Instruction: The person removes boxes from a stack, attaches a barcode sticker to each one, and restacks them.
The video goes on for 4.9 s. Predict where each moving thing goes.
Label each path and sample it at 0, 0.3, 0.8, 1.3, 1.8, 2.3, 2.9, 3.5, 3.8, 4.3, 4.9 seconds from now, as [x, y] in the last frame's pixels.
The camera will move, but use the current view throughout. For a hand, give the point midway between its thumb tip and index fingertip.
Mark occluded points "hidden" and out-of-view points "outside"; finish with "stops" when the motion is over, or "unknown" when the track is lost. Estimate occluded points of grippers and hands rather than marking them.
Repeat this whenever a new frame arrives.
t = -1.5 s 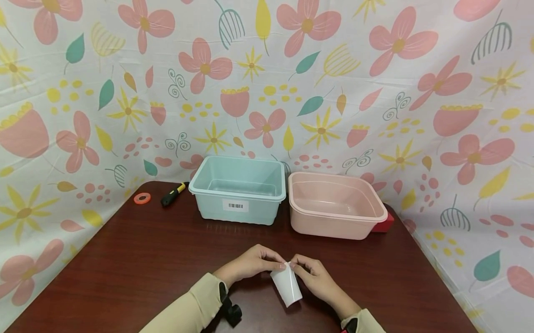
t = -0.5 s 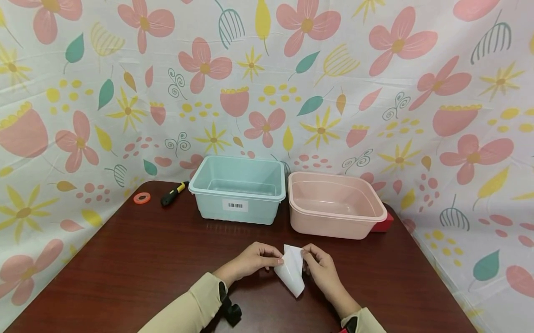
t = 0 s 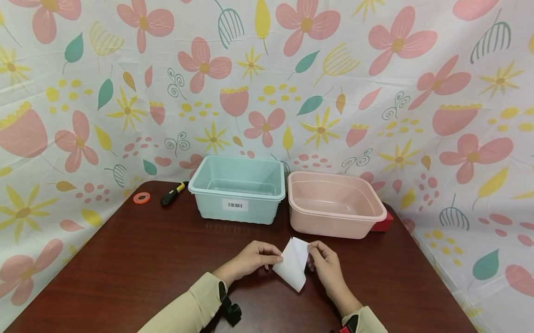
white barcode sticker: [300, 251] [303, 248] [304, 244] [305, 240] [306, 238] [308, 237] [308, 237] [312, 235] [311, 236] [307, 237] [300, 250]
white sticker backing paper: [290, 268] [289, 264] [288, 259] [284, 252] [280, 248] [278, 242] [277, 240] [267, 242] [264, 243] [263, 246] [260, 242]
left hand: [291, 260] [291, 259] [289, 255] [286, 247] [282, 241] [278, 237] [275, 233] [268, 230] [263, 225] [269, 224] [304, 253]
right hand: [316, 248] [318, 247] [321, 245] [324, 242] [326, 241] [329, 240] [330, 240] [336, 239] [334, 239] [330, 239] [321, 246]

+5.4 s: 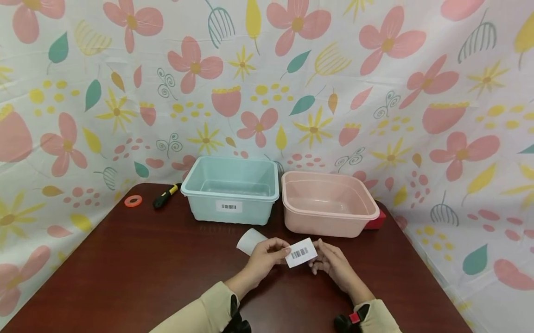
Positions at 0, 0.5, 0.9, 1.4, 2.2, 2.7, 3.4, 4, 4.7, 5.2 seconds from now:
white barcode sticker: [300, 253] [317, 243] [322, 236] [325, 235] [326, 229] [325, 227] [321, 222] stops
left hand: [301, 250] [318, 238] [321, 231] [325, 230] [325, 227] [324, 225] [322, 220] [318, 218] [321, 221] [321, 224]
right hand: [320, 246] [338, 245] [342, 238] [345, 235] [345, 229] [344, 227] [329, 229] [328, 228] [332, 228] [336, 232]

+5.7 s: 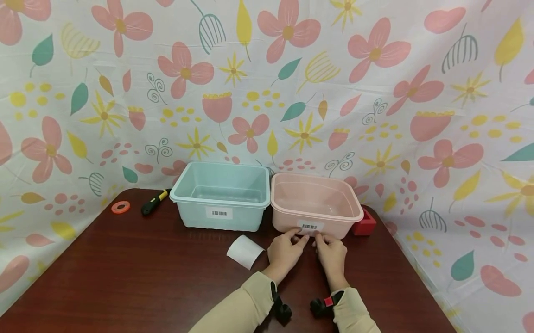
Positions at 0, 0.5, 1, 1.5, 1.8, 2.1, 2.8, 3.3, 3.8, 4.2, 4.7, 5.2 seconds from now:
left hand: [313, 231] [314, 233] [313, 233] [314, 232] [322, 225] [294, 202] [186, 174] [183, 187] [189, 190] [188, 195] stops
right hand: [325, 239] [326, 239] [327, 240] [328, 239] [328, 239] [328, 238] [327, 238] [334, 234] [362, 224] [375, 217] [369, 212] [369, 209]

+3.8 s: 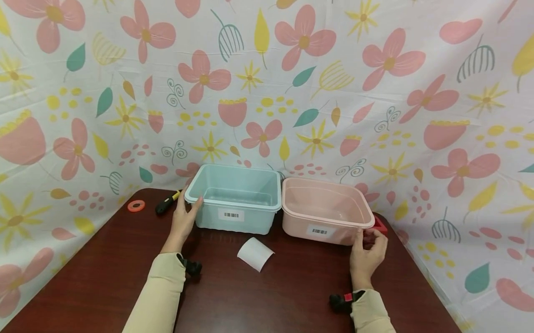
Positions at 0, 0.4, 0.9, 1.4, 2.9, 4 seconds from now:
white barcode sticker: [320, 231] [320, 231] [320, 231] [320, 230] [327, 229] [323, 206]
pink plastic box: [326, 211] [326, 211] [327, 210] [328, 211] [330, 207] [333, 178]
left hand: [203, 191] [202, 196] [202, 197] [203, 198] [203, 198] [210, 199]
right hand: [373, 230] [386, 224] [380, 218] [381, 215] [380, 221] [385, 203]

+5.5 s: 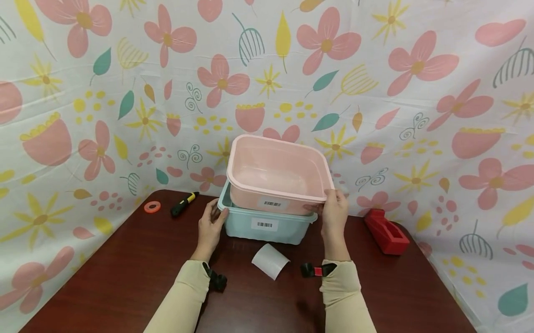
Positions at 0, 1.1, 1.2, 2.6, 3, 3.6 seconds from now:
pink plastic box: [279, 174] [269, 186] [269, 187] [268, 191] stops
right hand: [332, 192] [320, 194] stops

